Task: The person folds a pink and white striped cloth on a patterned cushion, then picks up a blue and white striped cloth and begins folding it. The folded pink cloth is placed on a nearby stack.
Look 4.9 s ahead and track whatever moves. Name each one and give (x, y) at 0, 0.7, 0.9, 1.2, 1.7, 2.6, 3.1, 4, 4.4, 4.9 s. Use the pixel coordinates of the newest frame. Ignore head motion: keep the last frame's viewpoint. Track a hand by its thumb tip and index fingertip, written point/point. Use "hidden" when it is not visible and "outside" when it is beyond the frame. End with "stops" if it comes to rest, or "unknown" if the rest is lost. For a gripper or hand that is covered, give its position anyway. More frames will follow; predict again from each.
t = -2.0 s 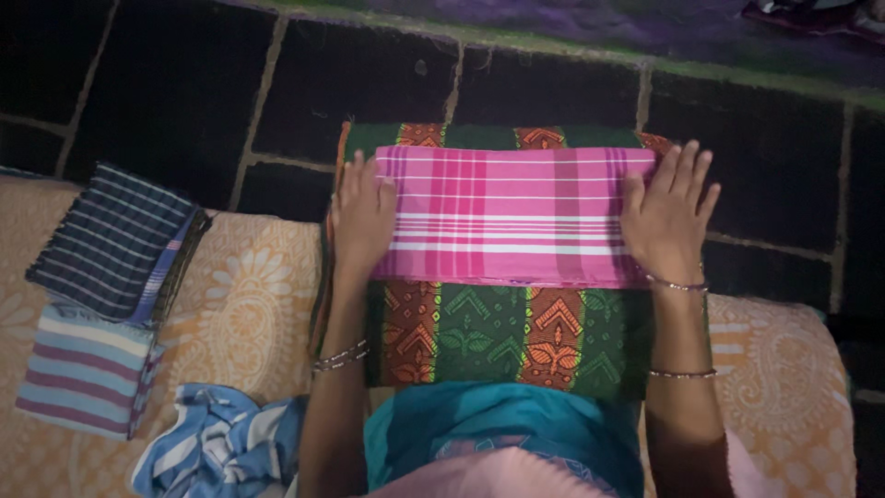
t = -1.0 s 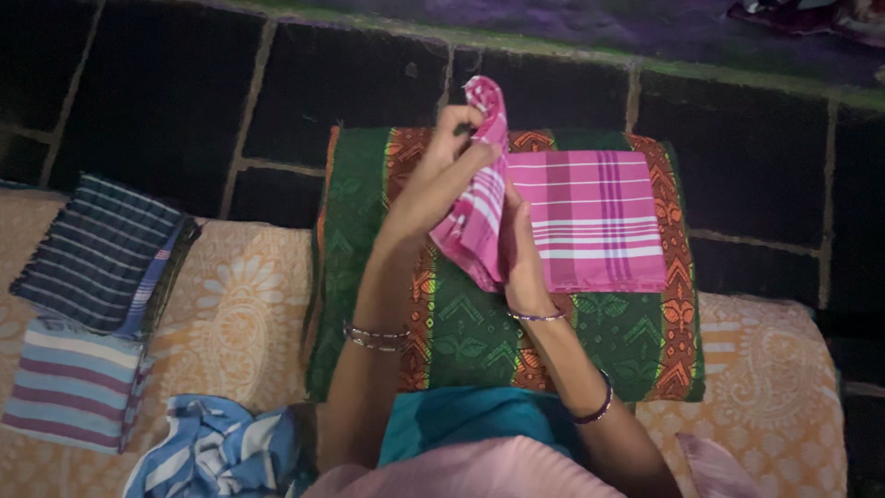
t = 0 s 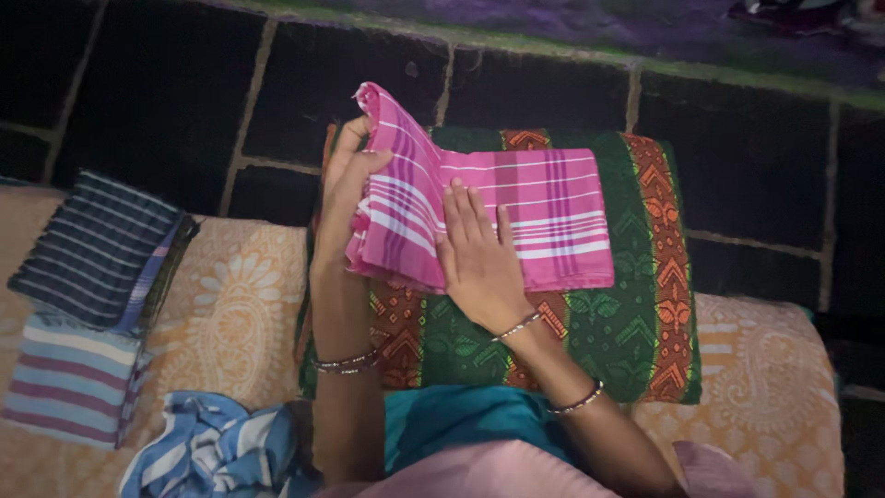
pink and white striped cloth: (477, 210) (533, 209) (541, 211) (535, 209) (537, 224) (534, 230) (529, 234) (524, 222) (505, 233) (432, 195)
left hand: (385, 154)/(386, 125) (588, 188)/(578, 163) (591, 178)/(588, 157) (536, 176)/(556, 155) (541, 212)/(525, 158) (502, 181)/(501, 153) (476, 141)/(471, 145) (562, 140)/(527, 153) (506, 158)/(498, 172) (369, 172)/(352, 156)
right hand: (444, 238)/(453, 192) (629, 188)/(613, 150) (597, 195)/(591, 162) (587, 205)/(595, 162) (618, 218)/(611, 177) (532, 195)/(549, 150) (535, 199)/(551, 155) (560, 175)/(579, 139) (561, 172)/(576, 149) (397, 209)/(407, 150)

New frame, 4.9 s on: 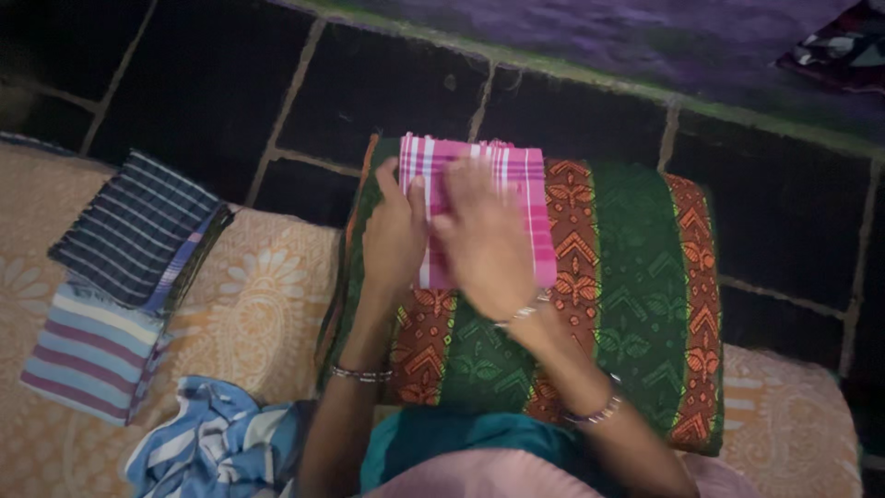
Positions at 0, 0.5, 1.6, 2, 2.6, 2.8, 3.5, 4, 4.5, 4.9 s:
pink and white striped cloth: (476, 214) (464, 212) (460, 208) (459, 209) (456, 218) (457, 217) (462, 214) (454, 205) (278, 213) outside
left hand: (416, 184)/(399, 166) (410, 186)/(408, 144) (467, 200)/(451, 144) (440, 212)/(430, 166) (425, 217)/(410, 168) (423, 218)/(408, 168) (407, 215)/(386, 179) (386, 200)/(383, 195) (182, 236)/(183, 217) outside
right hand: (440, 225)/(457, 167) (456, 200)/(473, 156) (451, 219)/(459, 164) (444, 218)/(449, 172) (466, 199)/(477, 158) (472, 198)/(485, 158) (515, 187)/(531, 167) (504, 180)/(517, 180) (314, 192)/(330, 165) (82, 346)/(38, 293)

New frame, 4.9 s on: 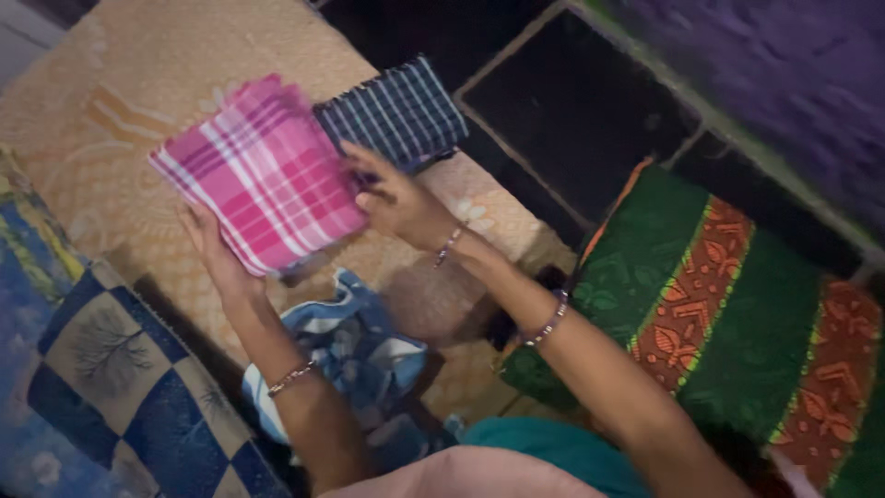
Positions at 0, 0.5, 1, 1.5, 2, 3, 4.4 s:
pink and white striped cloth: (263, 177) (279, 202) (288, 195) (282, 192) (286, 211) stops
blue and white striped cloth: (343, 371) (343, 371) (343, 371) (343, 353) (344, 389) (740, 244) outside
left hand: (192, 203)/(183, 186) (233, 218)/(222, 205) (298, 208)/(281, 183) (285, 206)/(268, 183) (320, 220)/(328, 202) (483, 333)/(484, 266) outside
right hand: (355, 204)/(345, 145) (326, 210)/(315, 170) (346, 250)/(317, 213) (341, 263)/(348, 222) (342, 346)/(344, 330) outside outside

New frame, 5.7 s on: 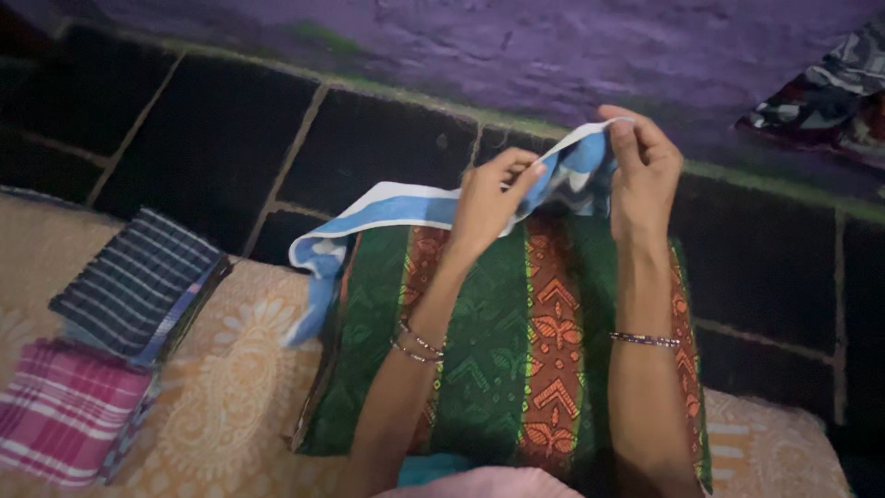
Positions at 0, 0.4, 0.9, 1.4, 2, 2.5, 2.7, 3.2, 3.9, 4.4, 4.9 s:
blue and white striped cloth: (477, 205) (530, 177) (533, 179) (513, 177) (510, 181) (508, 178) (500, 182) (513, 183) (527, 155) (514, 153) (512, 259)
left hand: (542, 166)/(540, 158) (515, 155)/(519, 154) (517, 169)/(520, 163) (485, 157)/(484, 158) (497, 171)/(493, 164) (466, 162)/(465, 158) (483, 166)/(480, 161) (496, 169)/(492, 161) (369, 144)/(368, 135) (160, 134)/(162, 117) (394, 308)/(381, 265)
right hand: (615, 122)/(603, 114) (544, 161)/(540, 143) (539, 164)/(542, 151) (529, 166)/(537, 140) (514, 173)/(515, 162) (536, 163)/(539, 158) (505, 180)/(507, 171) (511, 176)/(511, 164) (692, 95)/(699, 90) (876, 136)/(856, 135) (742, 255)/(696, 289)

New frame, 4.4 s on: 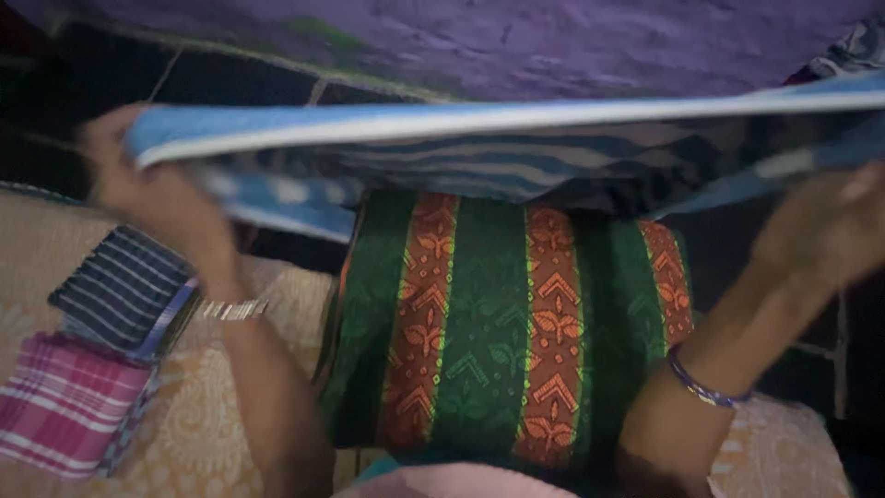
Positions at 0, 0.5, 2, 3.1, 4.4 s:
blue and white striped cloth: (505, 149) (505, 257) (494, 242) (494, 238) (492, 230)
left hand: (145, 129)/(146, 112) (386, 305)/(373, 262) (540, 221)/(534, 203) (509, 221)/(510, 210) (457, 250)/(450, 234)
right hand: (876, 133)/(855, 132) (735, 254)/(690, 288) (544, 212)/(551, 212) (525, 220)/(528, 208) (499, 231)/(511, 219)

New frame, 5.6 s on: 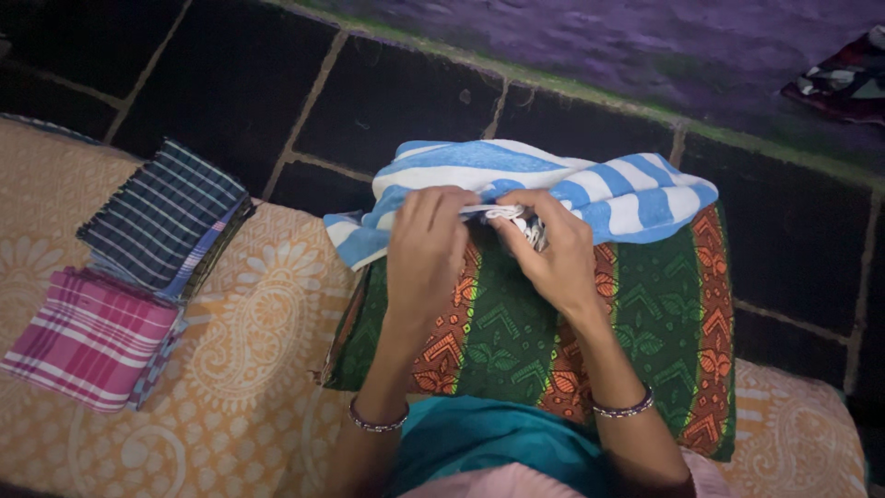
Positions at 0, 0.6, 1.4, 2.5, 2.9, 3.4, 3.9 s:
blue and white striped cloth: (519, 191) (523, 191) (526, 191) (534, 225) (533, 221) (541, 204) (541, 203)
left hand: (460, 224)/(471, 197) (450, 200)/(441, 194) (445, 225)/(441, 212) (508, 192)/(505, 180) (387, 188)/(389, 145) (334, 166)/(328, 137) (247, 144)/(248, 122)
right hand: (499, 221)/(507, 202) (484, 231)/(500, 212) (496, 220)/(505, 201) (536, 192)/(535, 180) (560, 170)/(559, 161) (714, 118)/(715, 124) (813, 143)/(804, 147)

